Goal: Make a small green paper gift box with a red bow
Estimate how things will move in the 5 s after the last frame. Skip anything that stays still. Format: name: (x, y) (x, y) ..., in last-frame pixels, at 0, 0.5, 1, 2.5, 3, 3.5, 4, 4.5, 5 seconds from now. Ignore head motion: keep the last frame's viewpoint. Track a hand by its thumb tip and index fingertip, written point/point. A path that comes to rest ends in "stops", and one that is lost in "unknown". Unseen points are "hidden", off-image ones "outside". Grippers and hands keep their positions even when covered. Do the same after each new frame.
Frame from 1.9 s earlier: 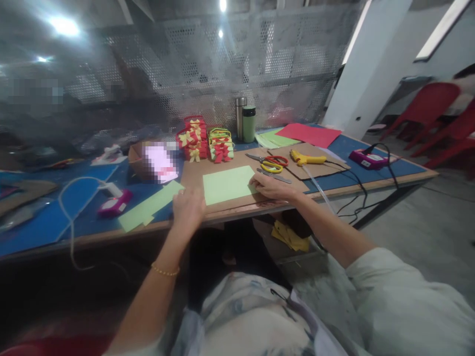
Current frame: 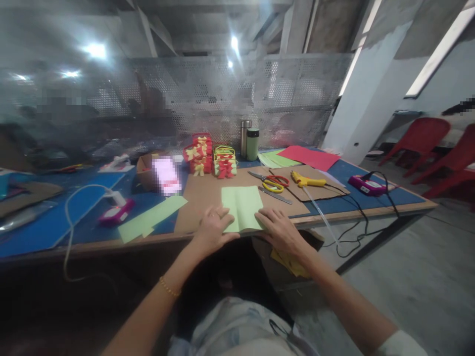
light green paper sheet: (242, 209) (238, 206) (231, 208) (227, 201) (226, 204) (227, 203) (227, 203) (226, 203) (231, 204)
left hand: (236, 234)/(233, 224) (213, 229)/(228, 222) (204, 220)/(209, 218) (201, 215)/(204, 214) (201, 214)/(203, 206) unknown
right hand: (258, 231)/(253, 217) (236, 231)/(234, 225) (260, 217)/(259, 223) (257, 211)/(255, 214) (256, 207)/(259, 206) (256, 204)/(252, 208) (250, 210)/(251, 206) (251, 211)/(251, 205) (252, 216)/(250, 207)

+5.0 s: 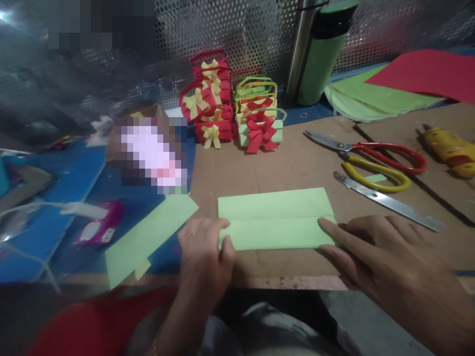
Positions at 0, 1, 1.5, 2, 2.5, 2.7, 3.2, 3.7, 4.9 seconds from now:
left hand: (221, 236)/(228, 226) (228, 237)/(230, 239) (226, 237)/(230, 244) (227, 235)/(230, 244) (264, 274)/(245, 232) (259, 271)/(252, 230) (267, 267)/(248, 226) (277, 271)/(257, 226) (277, 267)/(262, 226)
right hand: (324, 248)/(316, 224) (325, 249)/(317, 224) (325, 248)/(318, 224) (323, 246)/(319, 222) (317, 249)/(318, 219) (314, 248)/(316, 218) (313, 248)/(318, 216) (319, 255)/(324, 212) (277, 273)/(281, 242)

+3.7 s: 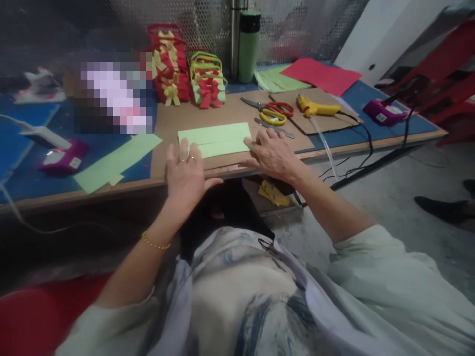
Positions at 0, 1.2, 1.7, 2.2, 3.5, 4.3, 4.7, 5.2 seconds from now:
left hand: (220, 179)/(205, 148) (220, 176)/(209, 151) (218, 178)/(208, 150) (218, 180)/(210, 152) (211, 153)/(204, 163) (193, 162)/(182, 165) (173, 164)/(163, 168) (210, 162)/(210, 157)
right hand: (241, 158)/(246, 140) (218, 174)/(221, 158) (246, 162)/(248, 153) (215, 167)/(219, 159) stops

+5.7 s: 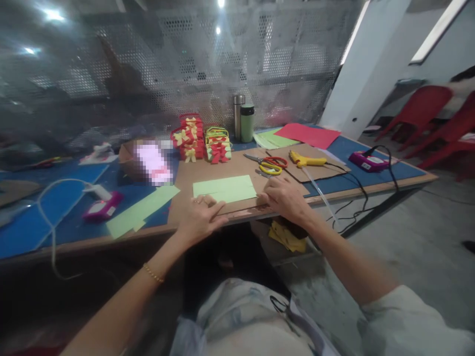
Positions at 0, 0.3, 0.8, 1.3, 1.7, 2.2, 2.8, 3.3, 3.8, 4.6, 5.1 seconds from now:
light green paper sheet: (224, 190) (222, 190) (221, 189) (224, 189) (222, 189) (222, 189) (222, 190) (222, 191) (224, 192) (230, 202) (230, 202)
left hand: (226, 218)/(224, 203) (227, 218)/(224, 205) (227, 217)/(224, 203) (227, 216)/(224, 203) (226, 210)/(224, 207) (232, 202)/(226, 208) (196, 209)/(190, 215) (223, 210)/(223, 195) (224, 209)/(220, 200) (225, 204)/(216, 201) (225, 206)/(221, 202)
right hand: (255, 194)/(260, 199) (233, 199)/(243, 201) (246, 200)/(253, 202) (263, 195)/(272, 197) (242, 200)/(252, 200) (243, 198)/(249, 202) (244, 198)/(251, 203) (243, 194)/(245, 196) (227, 209)/(224, 203) (236, 209)/(232, 209) (231, 213)/(224, 204)

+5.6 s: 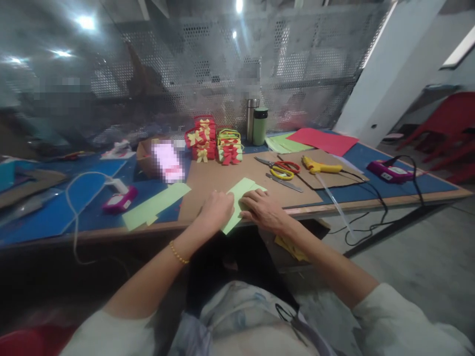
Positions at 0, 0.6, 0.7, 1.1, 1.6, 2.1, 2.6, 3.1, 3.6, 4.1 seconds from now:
light green paper sheet: (239, 203) (230, 200) (227, 203) (226, 204) (237, 195) (234, 189) (234, 196) (232, 198) (231, 198) (236, 199)
left hand: (228, 203)/(228, 203) (208, 189)/(213, 185) (203, 193)/(213, 177) (198, 201)/(210, 203) (204, 215)/(212, 209) (208, 192)/(207, 196) (209, 196)/(214, 192) (207, 202)/(213, 195) (206, 201)/(212, 197) (206, 201)/(211, 203)
right hand: (239, 214)/(240, 206) (239, 213)/(232, 205) (240, 215)/(226, 209) (248, 205)/(248, 210) (263, 203)/(260, 204) (260, 189)/(266, 194) (264, 195)/(257, 194) (263, 196)/(257, 196) (262, 194)/(259, 196) (261, 196)/(261, 199)

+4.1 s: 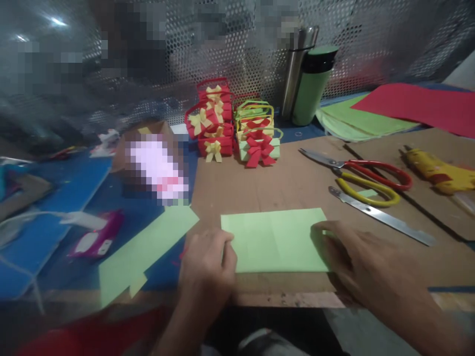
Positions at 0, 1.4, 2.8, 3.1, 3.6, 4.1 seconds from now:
light green paper sheet: (275, 240) (266, 229) (265, 229) (267, 230) (273, 231) (267, 232)
left hand: (222, 244)/(230, 243) (245, 244)/(229, 238) (279, 242)/(246, 222) (277, 240)/(246, 221) (276, 240)/(247, 219) (272, 241)/(250, 223)
right hand: (326, 240)/(320, 239) (323, 229)/(314, 225) (291, 256)/(298, 238) (312, 256)/(318, 251) (346, 257)/(371, 268) (310, 246)/(315, 253)

